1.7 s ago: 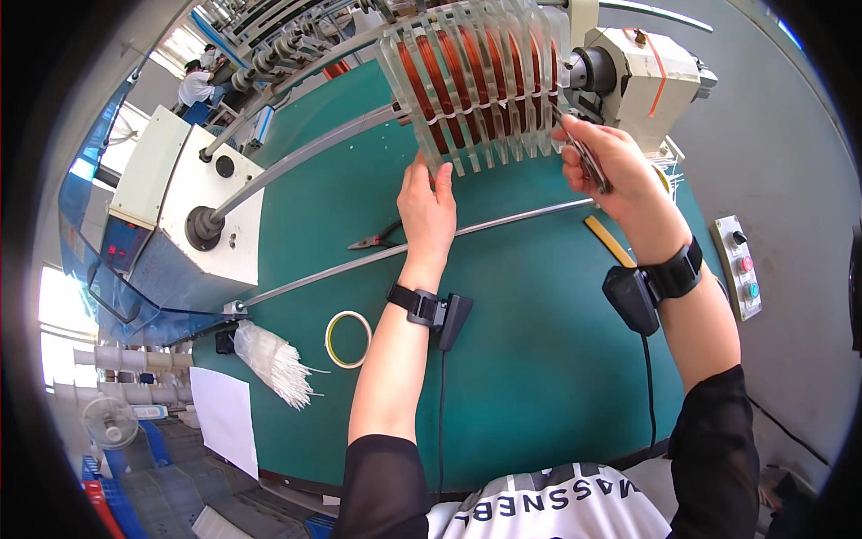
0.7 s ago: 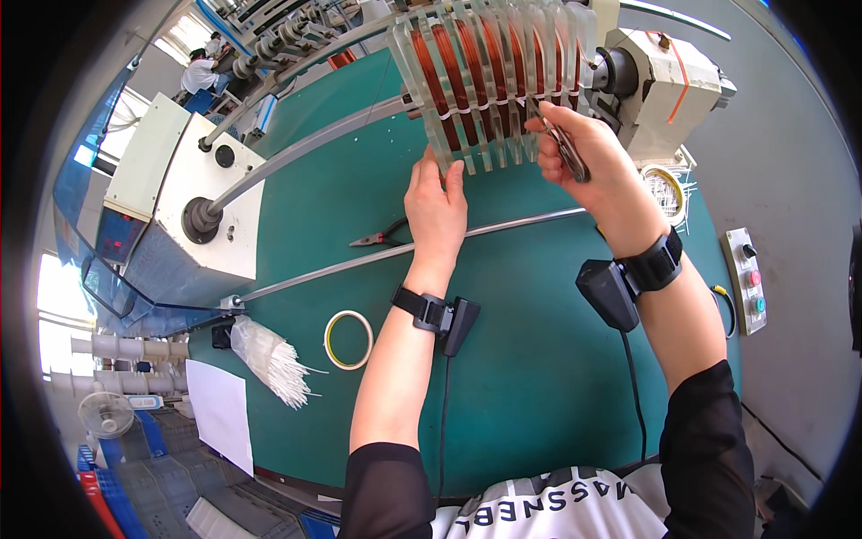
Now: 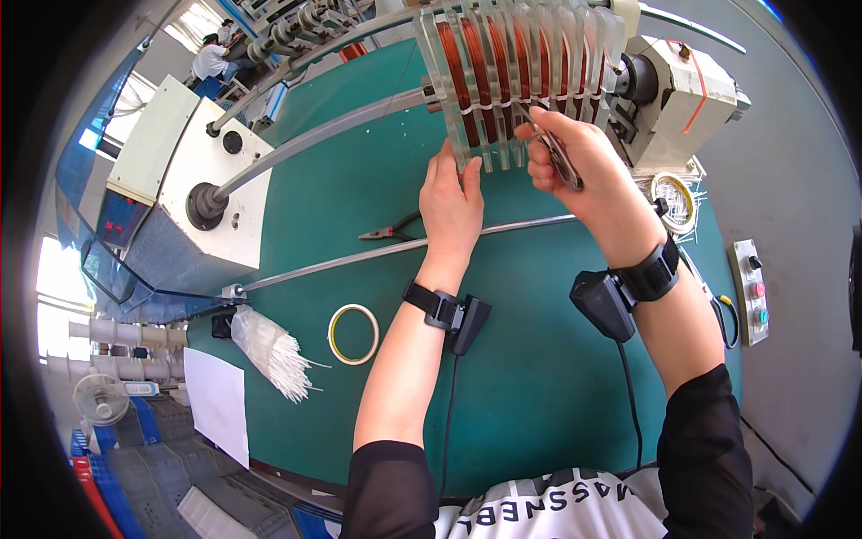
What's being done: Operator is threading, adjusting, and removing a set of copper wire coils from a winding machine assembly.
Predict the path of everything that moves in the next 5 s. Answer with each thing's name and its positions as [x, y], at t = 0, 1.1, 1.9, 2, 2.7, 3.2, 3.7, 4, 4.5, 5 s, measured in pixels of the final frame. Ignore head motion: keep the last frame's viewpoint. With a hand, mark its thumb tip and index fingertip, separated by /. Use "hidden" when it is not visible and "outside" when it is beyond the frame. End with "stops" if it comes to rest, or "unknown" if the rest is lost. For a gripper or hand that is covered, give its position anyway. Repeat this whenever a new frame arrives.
metal thread snips: [554, 151] [486, 267] [413, 320] stops
square metal winding shaft: [401, 101] [401, 101] [414, 100] [402, 104] [390, 434] [383, 416] stops
dark metal shaft collar: [624, 77] [624, 77] hidden hidden [610, 402] [638, 309] stops
translucent plastic former plate: [607, 81] [607, 81] [641, 94] [657, 102] [585, 414] [587, 428] [581, 416] [628, 415] [621, 418] [663, 376]
translucent plastic former plate: [590, 84] [590, 84] [623, 90] [632, 96] [565, 436] [565, 505] stops
translucent plastic former plate: [574, 82] [574, 82] [603, 88] [607, 93] [545, 438] [543, 508] stops
translucent plastic former plate: [555, 82] [555, 82] [583, 86] [583, 90] [525, 436] [524, 499] stops
translucent plastic former plate: [535, 84] [535, 84] [562, 85] [558, 89] [505, 433] [504, 487] stops
translucent plastic former plate: [515, 85] [515, 85] [539, 84] [532, 87] [483, 447] [484, 479] stops
translucent plastic former plate: [493, 86] [493, 86] [515, 86] [507, 89] [464, 443] [470, 447] stops
translucent plastic former plate: [470, 89] [470, 89] [491, 89] [482, 92] [447, 433] [451, 416] stops
translucent plastic end plate: [444, 92] [444, 92] [463, 89] [454, 93] [422, 446] [424, 432] stops
copper wire coil: [598, 86] [598, 86] [630, 95] [643, 103] [575, 408] [573, 410] [573, 410] [573, 410] [573, 410] [585, 402]
copper wire coil: [582, 85] [582, 85] [612, 90] [618, 95] [555, 437] [554, 507] stops
copper wire coil: [563, 84] [563, 84] [592, 88] [593, 92] [535, 433] [536, 492] stops
copper wire coil: [544, 84] [544, 84] [571, 87] [567, 91] [515, 431] [516, 484] stops
copper wire coil: [524, 84] [524, 84] [548, 86] [542, 88] [494, 443] [496, 470] stops
copper wire coil: [504, 85] [504, 85] [526, 89] [520, 91] [477, 425] hidden hidden hidden hidden hidden
copper wire coil: [482, 86] [482, 86] [504, 89] [496, 92] [459, 429] hidden hidden hidden hidden hidden
copper wire coil: [461, 89] [461, 89] [480, 90] [473, 92] [438, 439] hidden hidden hidden hidden [439, 434]
left hand: [475, 159]/[457, 141] [427, 142]/[418, 124] [415, 106]/[412, 105] [415, 111]/[410, 109] [411, 430]/[408, 414] [577, 362]/[568, 331] [615, 349]/[613, 343] [616, 385]/[606, 368] [632, 340]/[622, 332] [584, 436]/[573, 410]
right hand: [532, 108]/[523, 130] [477, 282]/[492, 263] [630, 99]/[609, 58] [639, 115]/[624, 73] [608, 400]/[601, 374] [588, 411]/[609, 368] [603, 420]/[610, 386] [664, 401]/[668, 372] [642, 417]/[651, 392] [686, 396]/[692, 374]

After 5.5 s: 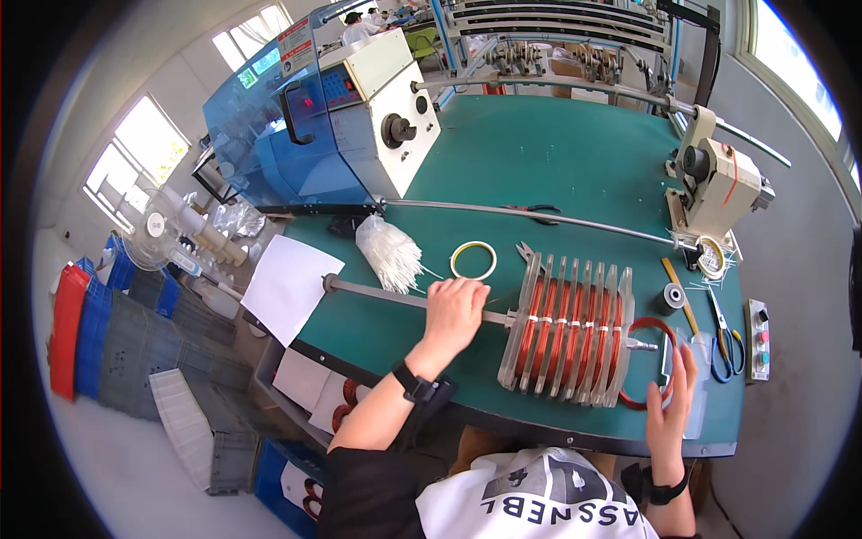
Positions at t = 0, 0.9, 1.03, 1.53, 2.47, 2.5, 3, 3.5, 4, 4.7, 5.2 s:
square metal winding shaft: [485, 315] [450, 314] stops
translucent plastic former plate: [620, 337] [620, 337] [664, 349] [661, 365] [691, 372] [691, 372] [691, 372] hidden hidden hidden hidden
translucent plastic former plate: [606, 334] [606, 334] [651, 346] [655, 348] [635, 339] [634, 339] [650, 355] hidden hidden hidden hidden
translucent plastic former plate: [593, 333] [593, 333] [635, 343] [639, 345] [621, 338] [621, 338] [611, 334] [650, 350] hidden hidden hidden
translucent plastic former plate: [579, 331] [579, 331] [618, 340] [623, 342] hidden hidden hidden [591, 336] [652, 352] hidden hidden
translucent plastic former plate: [566, 329] [566, 329] [600, 335] [603, 339] hidden hidden hidden hidden [575, 326] [585, 332] [682, 349]
copper wire coil: [614, 336] [614, 336] [658, 350] [653, 346] [645, 339] [646, 344] hidden hidden hidden hidden hidden
copper wire coil: [599, 333] [599, 333] [641, 350] hidden hidden hidden [629, 350] hidden hidden hidden hidden
copper wire coil: [559, 326] [559, 326] hidden hidden hidden hidden hidden hidden hidden [564, 336] [597, 338]
left hand: [485, 286]/[480, 290] [475, 276]/[472, 268] [621, 325]/[633, 319] [634, 364]/[642, 343] [609, 351]/[621, 329] [610, 352]/[624, 329] [599, 343]/[601, 325] [583, 343]/[584, 324] [570, 334]/[572, 319] [565, 341]/[566, 320] [548, 333]/[548, 317]
right hand: [659, 387]/[678, 348] [626, 251]/[634, 228] [714, 264]/[717, 264] [653, 384]/[672, 369] [625, 386]/[644, 348] [614, 386]/[632, 341] [657, 368]/[668, 349] [665, 368]/[669, 346] [680, 369]/[682, 347] [577, 375]/[595, 336] [631, 369]/[641, 345]

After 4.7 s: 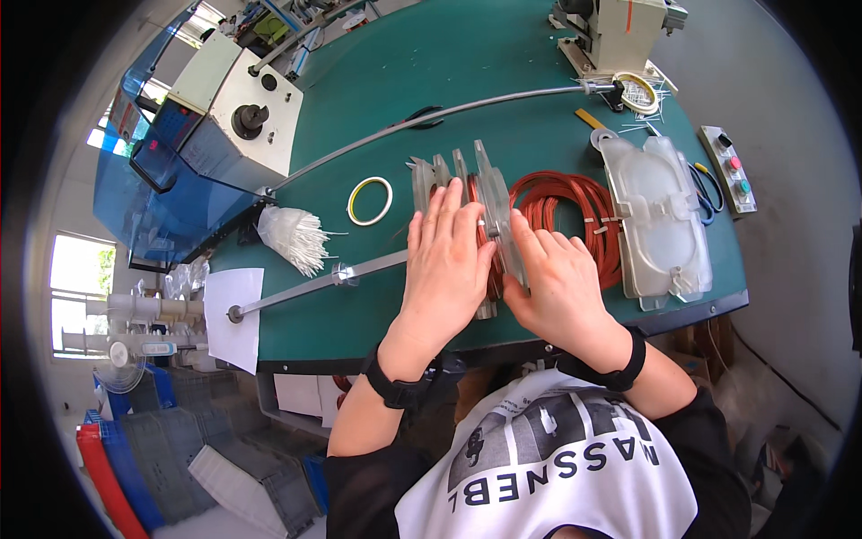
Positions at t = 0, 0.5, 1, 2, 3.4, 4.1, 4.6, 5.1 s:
square metal winding shaft: [370, 265] [370, 265] [370, 265] [370, 265] [370, 265] [370, 265] [370, 265] [370, 290]
translucent plastic former plate: hidden hidden hidden hidden hidden [656, 270] [635, 239] [639, 236]
translucent plastic former plate: hidden hidden hidden hidden hidden [642, 264] [618, 240] [621, 241]
translucent plastic former plate: hidden hidden hidden hidden hidden [625, 262] [602, 243] [603, 245]
translucent plastic former plate: hidden hidden hidden hidden hidden [606, 262] [584, 246] [584, 250]
translucent plastic former plate: hidden hidden hidden hidden hidden [593, 261] [563, 246] [556, 250]
translucent plastic former plate: [501, 222] [634, 201] hidden hidden hidden [574, 264] [543, 249] [537, 255]
translucent plastic former plate: [471, 232] [461, 229] [611, 208] [647, 208] hidden [558, 270] [522, 252] [516, 257]
translucent plastic former plate: hidden [440, 232] [455, 234] [469, 233] [663, 201] [535, 281] [504, 256] [505, 260]
translucent plastic end plate: [424, 222] [424, 222] [429, 234] [426, 236] [431, 244] [431, 244] [431, 244] [449, 274]
copper wire coil: [485, 236] [520, 223] hidden hidden hidden hidden hidden hidden
copper wire coil: hidden hidden [465, 237] [514, 223] hidden hidden hidden hidden
copper wire coil: hidden hidden hidden [448, 222] [468, 159] stops
left hand: [486, 242]/[477, 217] [463, 241]/[457, 222] [471, 247]/[452, 232] [440, 241]/[435, 231] [627, 219]/[652, 218] [561, 348]/[530, 276] [580, 365]/[566, 274] [317, 272]/[325, 294]
right hand: [518, 274]/[519, 221] [579, 245]/[578, 212] [669, 224]/[665, 190] [506, 270]/[502, 211] [727, 237]/[686, 226] [671, 335]/[645, 289] [598, 324]/[624, 234] [629, 274]/[619, 228]

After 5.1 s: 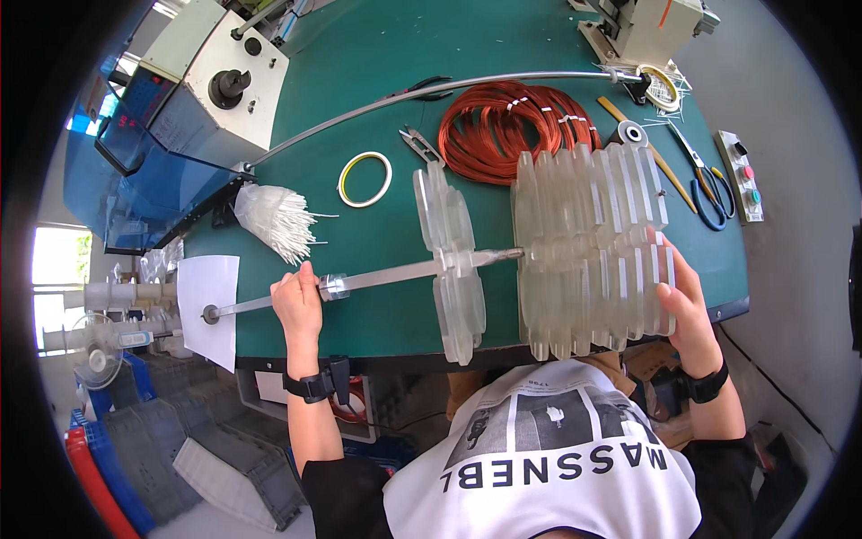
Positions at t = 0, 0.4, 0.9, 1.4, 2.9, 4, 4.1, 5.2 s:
square metal winding shaft: [364, 280] [421, 282] [435, 285] [429, 273] outside stops
dark metal shaft collar: [629, 136] [629, 136] [662, 191] [663, 234] outside stops
white tape roll with yellow core: [365, 179] [365, 179] [365, 179] [365, 179] [365, 179] [402, 128] [452, 127] [558, 61]
translucent plastic former plate: [660, 240] [602, 255] [635, 245] [646, 238] outside stops
translucent plastic former plate: [641, 243] [581, 257] [616, 248] [626, 241] outside stops
translucent plastic former plate: [622, 245] [562, 259] [598, 251] [607, 245] outside stops
translucent plastic former plate: [602, 248] [542, 263] [579, 254] [588, 249] outside stops
translucent plastic former plate: [582, 251] [528, 261] [557, 259] [567, 251] outside stops
translucent plastic former plate: [559, 253] [507, 265] [538, 263] [548, 255] outside stops
translucent plastic former plate: [537, 255] [486, 267] [519, 266] [530, 260] outside stops
translucent plastic former plate: [524, 256] [464, 271] [502, 270] [513, 264] outside stops
translucent plastic end plate: [450, 263] [439, 273] [484, 275] [496, 265] outside stops
copper wire coil: [559, 132] [559, 132] [559, 132] [559, 132] [542, 145] [557, 187] stops
copper wire coil: [485, 137] [485, 137] [485, 137] [485, 137] [455, 161] [450, 191] stops
left hand: [305, 262]/[314, 285] [401, 251]/[397, 277] [423, 276]/[412, 277] [411, 291]/[369, 285] [529, 202]/[502, 159] [400, 179]/[395, 168] [428, 182]/[429, 166] [535, 35]/[537, 36]
right hand: [662, 287]/[644, 231] [627, 314]/[608, 239] [671, 205]/[662, 177] [645, 266]/[630, 234] [576, 167]/[582, 137] [640, 73]/[615, 74] [631, 73]/[594, 79] [562, 107]/[574, 101]

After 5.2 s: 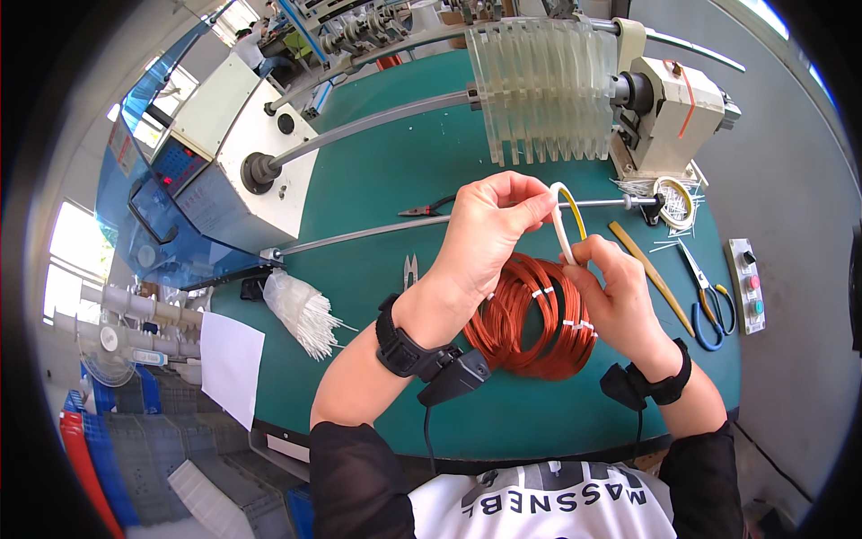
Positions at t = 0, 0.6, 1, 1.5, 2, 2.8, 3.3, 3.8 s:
white tape roll with yellow core: [568, 226] [512, 219] [512, 202] [520, 202] [539, 141] [663, 176] [624, 185] [617, 209]
left hand: [551, 195]/[552, 193] [491, 49]/[485, 45] [494, 63]/[476, 30] [503, 104]/[467, 50] [492, 108]/[471, 65] [481, 109]/[445, 74] [603, 176]/[597, 176] [609, 166]/[620, 171]
right hand: [568, 270]/[579, 266] [513, 231]/[505, 244] [514, 208]/[510, 224] [523, 216]/[519, 226] [555, 144]/[548, 142] [666, 175]/[664, 178] [644, 172]/[640, 168] [608, 155]/[621, 117]

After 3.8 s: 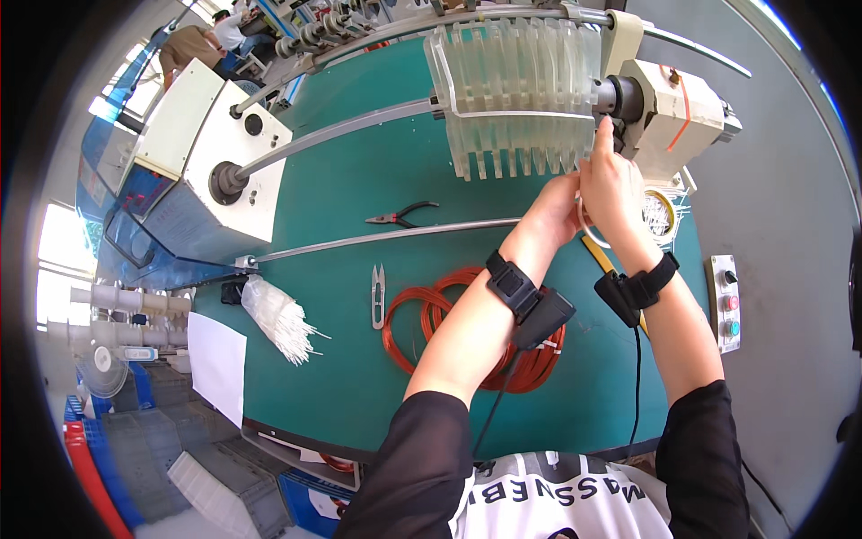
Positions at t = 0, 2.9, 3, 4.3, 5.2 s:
white tape roll with yellow core: [593, 220] [594, 300] stops
flat yellow stick: [606, 267] [606, 267] [606, 267] [606, 267] [628, 125]
left hand: [588, 172]/[600, 178] [594, 50]/[596, 46] [600, 58]/[600, 54] [594, 264]/[594, 262] [456, 267]/[454, 226]
right hand: [587, 161]/[605, 121] [593, 24]/[576, 32] [594, 28]/[578, 36] [642, 188]/[639, 187] [704, 62]/[680, 85]

